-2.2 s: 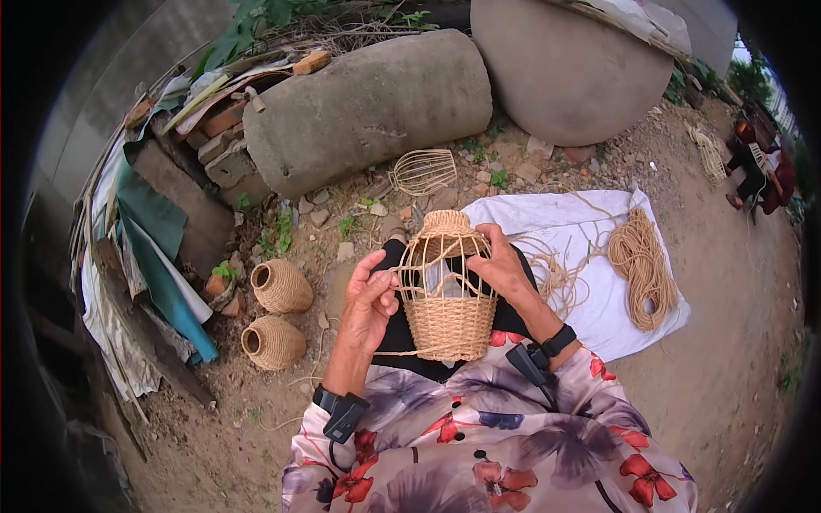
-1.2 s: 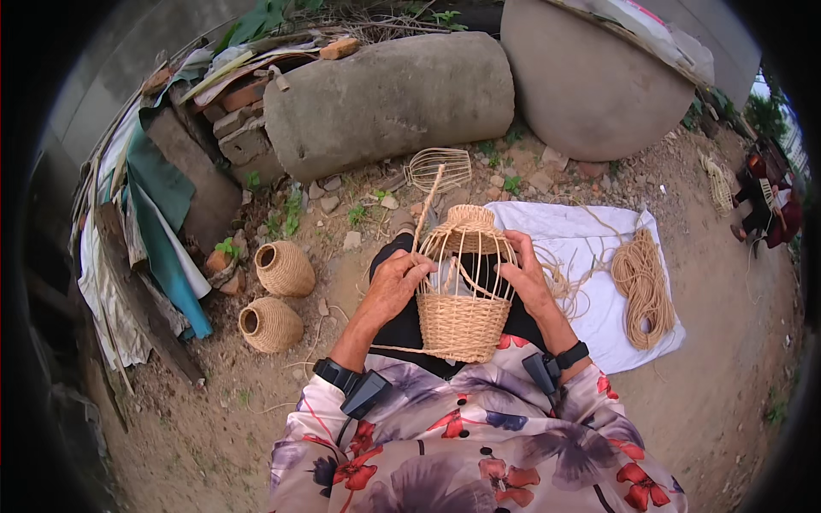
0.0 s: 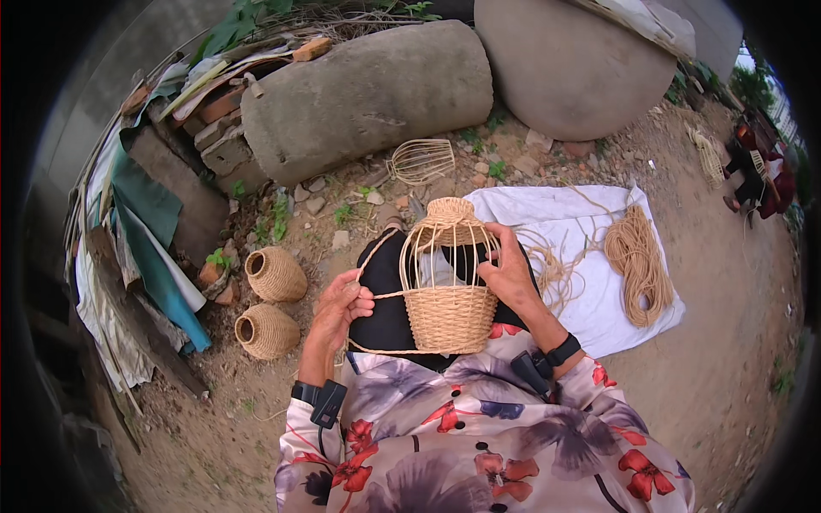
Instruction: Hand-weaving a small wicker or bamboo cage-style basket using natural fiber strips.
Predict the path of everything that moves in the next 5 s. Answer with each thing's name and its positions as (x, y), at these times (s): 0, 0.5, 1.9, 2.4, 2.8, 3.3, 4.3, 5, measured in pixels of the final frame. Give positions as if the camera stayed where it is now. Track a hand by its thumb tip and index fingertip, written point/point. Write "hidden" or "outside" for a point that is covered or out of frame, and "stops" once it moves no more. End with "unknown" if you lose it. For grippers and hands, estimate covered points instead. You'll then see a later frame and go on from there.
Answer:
partly woven wicker basket: (449, 282) (452, 280) (457, 274) (448, 282) (446, 275) (444, 276) (445, 276) (508, 203)
tan fiber weaving strand: (359, 274) (387, 239) (369, 262) (373, 260) (388, 261) (425, 248) (384, 305) (412, 317)
tan fiber weaving strand: (380, 351) (380, 351) (380, 351) (380, 351) (380, 351) (380, 351) (380, 351) (361, 358)
left hand: (355, 282)/(359, 273) (405, 257)/(407, 253) (386, 269)/(389, 275) (392, 270)/(395, 276) (398, 274)/(400, 279) (410, 236)/(408, 244) (384, 296)/(376, 283) (456, 335)/(466, 319)
right hand: (485, 266)/(489, 227) (487, 265)/(492, 228) (495, 247)/(495, 225) (517, 257)/(516, 243) (477, 258)/(487, 235) (448, 276)/(474, 231) (450, 256)/(469, 213) (547, 198)/(577, 157)

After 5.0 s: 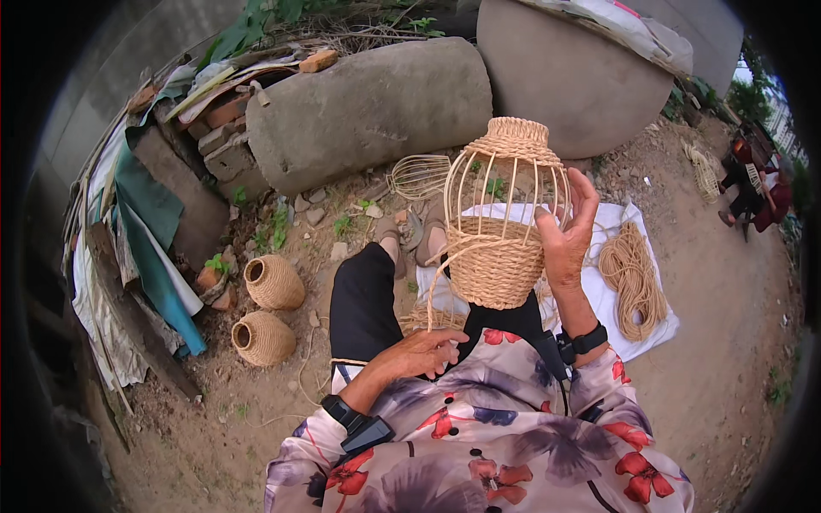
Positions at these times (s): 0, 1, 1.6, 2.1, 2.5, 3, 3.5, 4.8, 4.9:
partly woven wicker basket: (504, 218) (445, 296) (445, 296) (448, 294) (448, 296) (447, 299) (447, 299) (455, 301) (454, 302)
tan fiber weaving strand: (359, 363) (424, 261) (384, 293) (396, 266) (408, 265) (363, 311) (307, 301) (376, 273) (376, 270)
left hand: (451, 345)/(461, 330) (419, 280)/(422, 267) (377, 293)/(379, 278) (389, 276)/(391, 275) (407, 280)/(404, 274) (419, 284)/(421, 267) (302, 325)/(297, 312) (408, 280)/(411, 282) (424, 285)/(420, 277)
right hand: (541, 214)/(571, 174) (474, 278)/(485, 248) (482, 275)/(486, 247) (488, 277)/(490, 247) (487, 279)/(489, 251) (468, 271)/(476, 241) (479, 274)/(480, 244) (498, 282)/(498, 253) (497, 283)/(497, 253)

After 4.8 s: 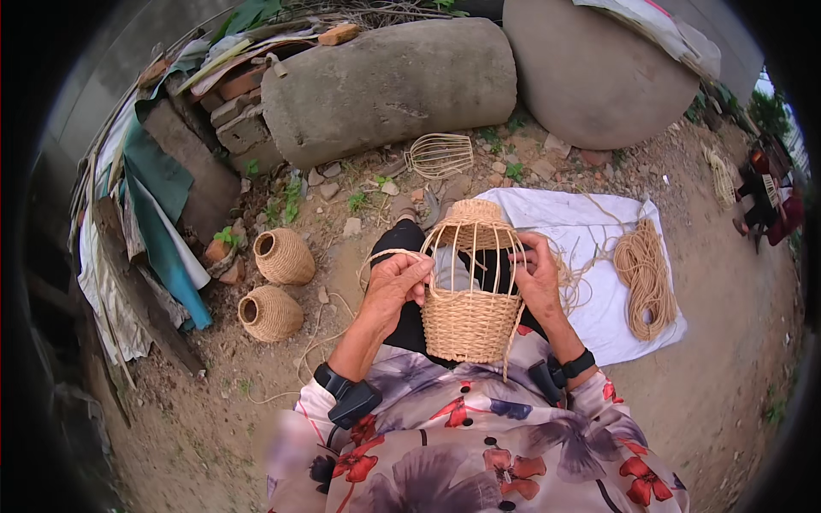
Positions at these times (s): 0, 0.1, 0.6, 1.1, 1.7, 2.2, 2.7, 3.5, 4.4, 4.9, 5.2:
tan fiber weaving strand: (513, 336) (513, 336) (513, 336) (513, 336) (513, 336) (513, 336) (513, 336) (513, 336) (535, 307) (571, 229) (555, 248)
tan fiber weaving strand: (391, 253) (391, 249) (383, 271) (409, 254) (403, 260) (384, 259) (412, 256) (288, 369) (373, 269) stops
left hand: (426, 262)/(427, 264) (441, 267)/(438, 259) (390, 280)/(385, 282) (417, 258)/(426, 257) (381, 280)/(376, 267) (400, 276)/(411, 273) (433, 262)/(431, 246) (277, 378)/(268, 368) (458, 301)/(475, 285) (474, 249)/(492, 230) (459, 251)/(467, 235)
right hand: (516, 269)/(518, 239) (515, 270)/(517, 239) (519, 268)/(520, 239) (517, 269)/(520, 239) (523, 256)/(527, 239) (519, 260)/(520, 241) (516, 259)/(518, 247) (521, 259)/(523, 245) (501, 287)/(498, 272) (482, 297)/(480, 276) (484, 298)/(480, 279)

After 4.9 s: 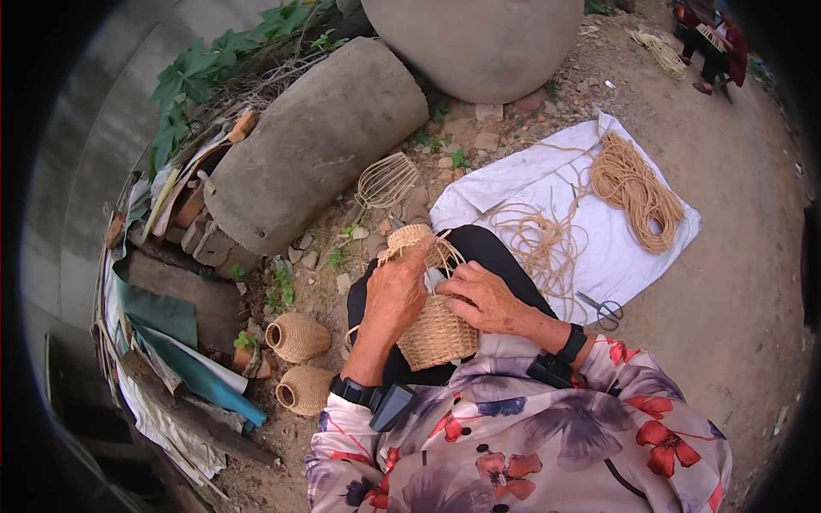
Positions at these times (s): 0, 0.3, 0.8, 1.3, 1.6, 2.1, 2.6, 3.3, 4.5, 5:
tan fiber weaving strand: (436, 241) (419, 275) (372, 291) hidden hidden hidden hidden hidden hidden hidden
left hand: (421, 271)/(428, 245) (405, 281)/(407, 262) (382, 271)/(369, 246) (396, 304)/(405, 268) (391, 312)/(387, 304) (407, 297)/(408, 298) (399, 291)/(401, 285) (401, 301)/(404, 277) (387, 323)/(391, 319) (386, 304)/(392, 301)
right hand: (451, 308)/(442, 290) (453, 309)/(442, 293) (424, 318)/(406, 296) (426, 312)/(414, 299) (427, 297)/(416, 285) (439, 272)/(430, 265) (416, 302)/(409, 295) (412, 278)/(409, 267) (438, 292)/(448, 282) (415, 274)/(418, 239)

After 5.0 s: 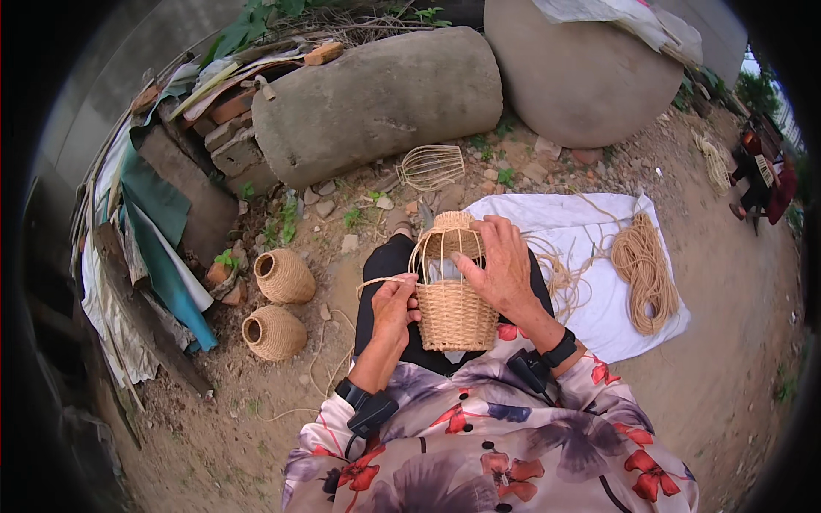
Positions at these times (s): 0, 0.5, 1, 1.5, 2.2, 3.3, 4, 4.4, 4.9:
tan fiber weaving strand: (375, 281) (374, 279) (366, 282) (387, 279) (382, 247) (388, 241) (402, 221) (373, 274) (318, 335)
left hand: (410, 277)/(415, 276) (416, 281)/(425, 284) (417, 294)/(416, 291) (446, 286)/(439, 262) (429, 272)/(426, 264) (438, 282)/(447, 265) (423, 284)/(418, 263) (364, 281)/(356, 271) (260, 350)/(250, 354)
right hand: (458, 259)/(475, 229) (466, 267)/(474, 231) (474, 273)/(483, 243) (496, 281)/(506, 249) (501, 276)/(506, 250) (473, 276)/(485, 232) (473, 269)/(482, 231) (482, 270)/(490, 236) (495, 266)/(504, 236)

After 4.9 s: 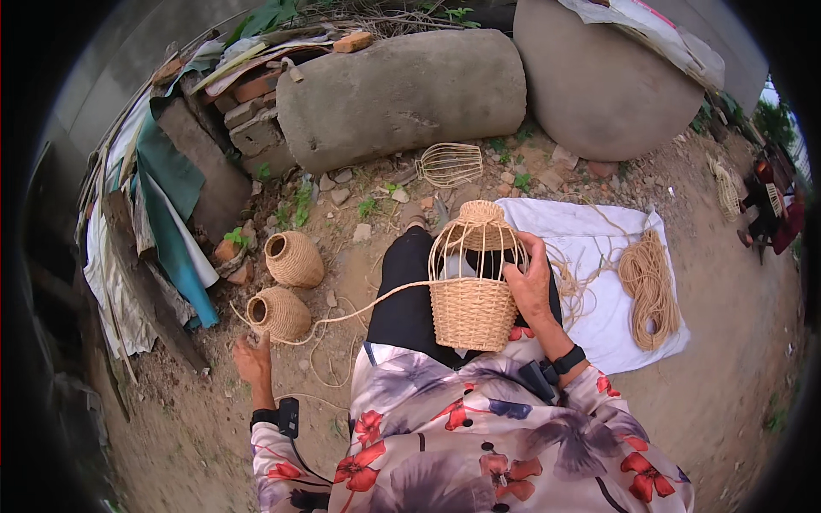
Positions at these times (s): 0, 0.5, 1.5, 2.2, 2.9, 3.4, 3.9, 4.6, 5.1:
tan fiber weaving strand: (321, 322) (385, 263) (402, 246) (394, 268) (428, 255) (440, 249) (429, 261) (345, 290) (376, 302)
left hand: (260, 333)/(249, 337) (423, 264)/(428, 268) (441, 257)/(435, 258) (400, 277)/(398, 273) (433, 265)/(440, 258) (448, 263)/(454, 249) (427, 269)/(426, 248) (329, 297)/(324, 300) (319, 329)/(329, 341)
right hand: (507, 266)/(518, 237) (504, 273)/(516, 244) (502, 274)/(510, 253) (504, 276)/(510, 256) (507, 274)/(514, 257) (489, 264)/(500, 230) (484, 262)/(498, 221) (488, 265)/(503, 226) (499, 265)/(513, 225)

